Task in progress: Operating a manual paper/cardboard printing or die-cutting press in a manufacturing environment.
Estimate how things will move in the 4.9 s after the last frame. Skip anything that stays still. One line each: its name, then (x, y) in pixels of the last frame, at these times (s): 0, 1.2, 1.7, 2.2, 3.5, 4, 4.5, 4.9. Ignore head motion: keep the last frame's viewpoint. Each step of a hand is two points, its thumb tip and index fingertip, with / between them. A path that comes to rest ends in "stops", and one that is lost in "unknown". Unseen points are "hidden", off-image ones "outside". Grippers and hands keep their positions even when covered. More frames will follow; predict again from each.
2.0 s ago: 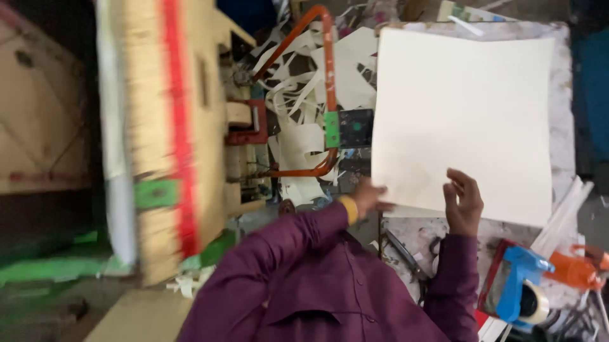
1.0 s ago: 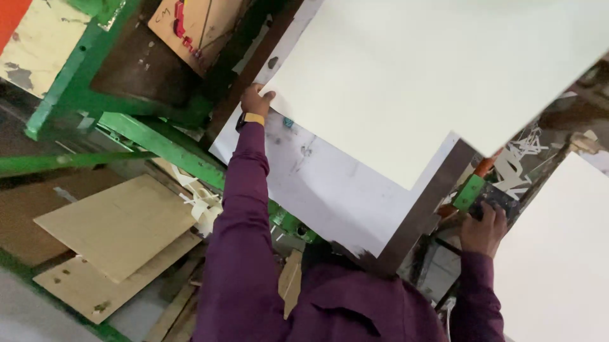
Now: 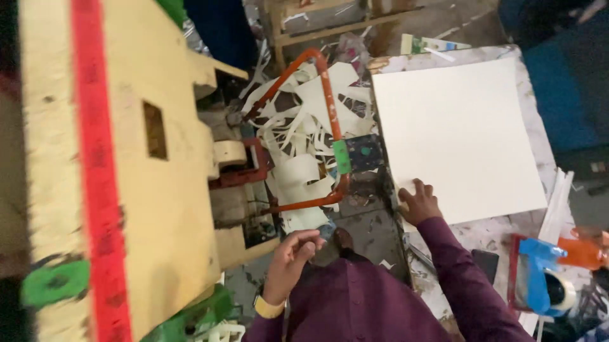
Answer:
cream paper sheet: (457, 141) (457, 141) (426, 141) (242, 132) hidden hidden hidden (345, 83)
cream paper sheet: hidden hidden (456, 148) (456, 148) (456, 148) (456, 148) (456, 148) (421, 145)
left hand: (309, 246)/(317, 237) (393, 223)/(396, 222) (354, 178)/(352, 164) (138, 224)/(140, 212) (249, 276)/(254, 261) (331, 226)/(332, 224) (357, 218)/(360, 217) (379, 207)/(378, 208)
right hand: (401, 207)/(401, 195) (394, 211)/(389, 194) (427, 204)/(431, 192) (359, 182)/(359, 169) (396, 211)/(391, 203) (382, 212)/(383, 198) (383, 207)/(378, 197) (384, 192)/(385, 174)

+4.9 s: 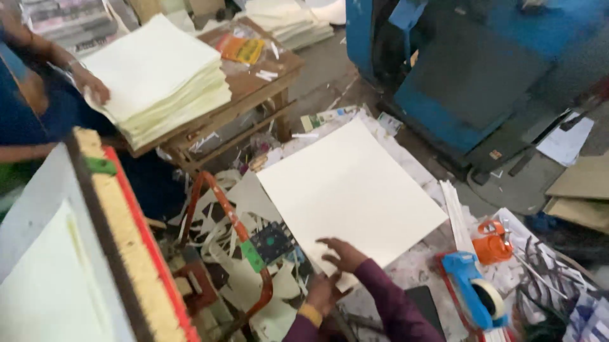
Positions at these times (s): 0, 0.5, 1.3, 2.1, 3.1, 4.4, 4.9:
cream paper sheet: (350, 198) (278, 228) (155, 290) hidden hidden hidden hidden
cream paper sheet: hidden (371, 186) (371, 186) (371, 186) (371, 186) outside (95, 341)
left hand: (335, 276)/(337, 276) (198, 297)/(201, 283) outside outside (328, 308)/(332, 303) outside outside
right hand: (323, 263)/(316, 247) (350, 252)/(348, 242) (308, 265)/(301, 249) (355, 272)/(344, 252) (348, 277)/(340, 268) (215, 300)/(201, 290) (269, 276)/(263, 268)

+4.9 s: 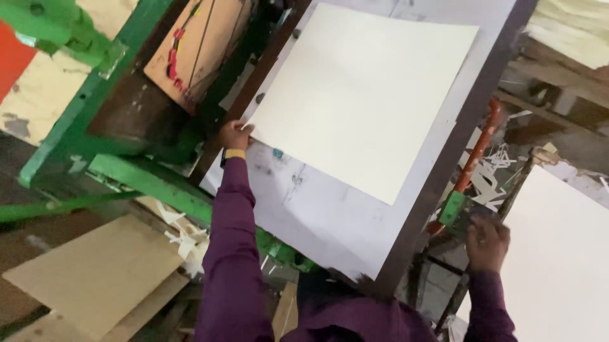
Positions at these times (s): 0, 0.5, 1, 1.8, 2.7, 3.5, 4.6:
cream paper sheet: (360, 95) (516, 131) (516, 131) (516, 131) (516, 131) hidden hidden
cream paper sheet with creased corner: (557, 256) (557, 256) (557, 256) (557, 256) (490, 203) (357, 103) outside
left hand: (252, 127)/(245, 123) (284, 237)/(289, 229) (425, 270)/(422, 268) (453, 302)/(452, 303) (392, 217)/(396, 190) (240, 125)/(234, 121) outside
right hand: (469, 231)/(475, 222) (469, 301)/(478, 287) (463, 300)/(465, 292) (457, 299)/(470, 285) (498, 311)/(512, 299) (461, 274)/(466, 269) (464, 294)/(463, 279)

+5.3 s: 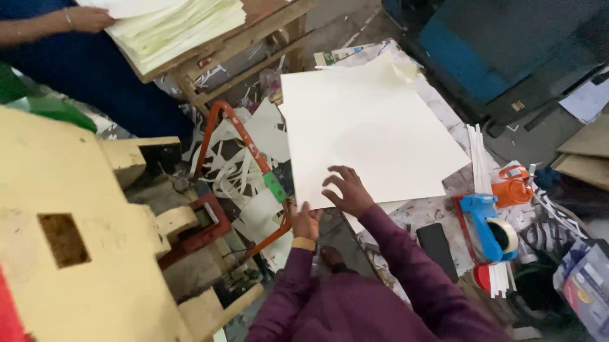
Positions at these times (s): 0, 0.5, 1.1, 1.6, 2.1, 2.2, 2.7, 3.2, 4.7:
cream paper sheet with creased corner: (371, 138) (363, 146) (363, 146) (363, 146) (363, 146) (363, 146) (363, 146) (363, 146) (361, 151)
left hand: (302, 203)/(297, 196) (255, 290)/(251, 258) unknown
right hand: (324, 197)/(326, 188) (313, 199)/(322, 186) (314, 195)/(308, 184) (311, 207)/(313, 194) stops

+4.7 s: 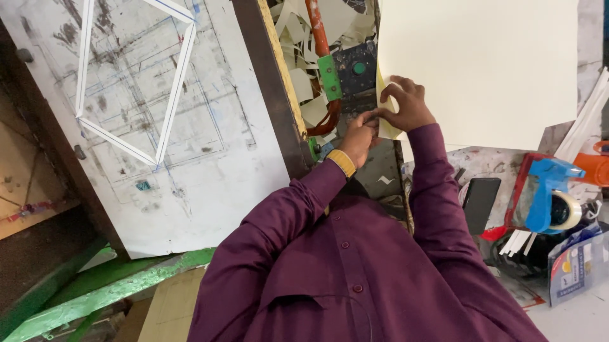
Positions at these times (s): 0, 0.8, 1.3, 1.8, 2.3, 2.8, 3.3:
cream paper sheet with creased corner: (478, 66) (476, 67) (446, 55) (132, 109) (120, 111) (124, 98) (71, 126)
left hand: (373, 126)/(371, 112) (374, 121)/(373, 109) (388, 119)/(384, 95) (110, 163)/(106, 145) (108, 187)/(99, 191) (105, 190)/(98, 196) (89, 209)/(60, 216)
right hand: (378, 111)/(383, 100) (381, 111)/(385, 98) (476, 132)/(478, 129) (435, 139)/(437, 134) (331, 111)/(327, 88) (332, 117)/(332, 98) (367, 141)/(368, 112)

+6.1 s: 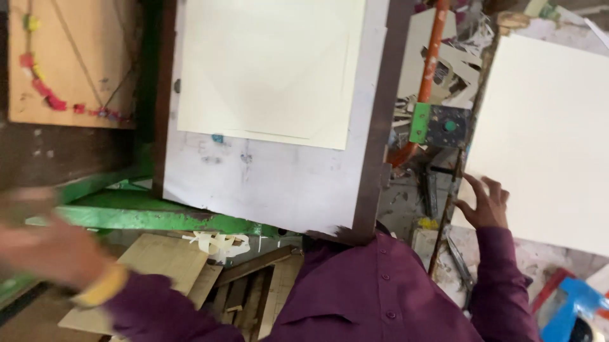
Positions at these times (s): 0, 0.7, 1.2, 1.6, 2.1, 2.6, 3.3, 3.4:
cream paper sheet: (547, 143) (547, 143) (540, 193) (565, 169) (566, 148) (566, 173) stops
left hand: (30, 194)/outside (511, 228)/(482, 198) (502, 199)/(478, 187) (465, 194)/(460, 186) (471, 201)/(457, 198) (461, 224)/(466, 206) (413, 205)/(420, 197) (415, 203)/(421, 195)
right hand: (456, 202)/(466, 176) (568, 222)/(596, 214) outside (608, 213)/outside (566, 235)/(601, 238) (463, 192)/(479, 189) (474, 189)/(475, 184) (465, 186)/(470, 181)

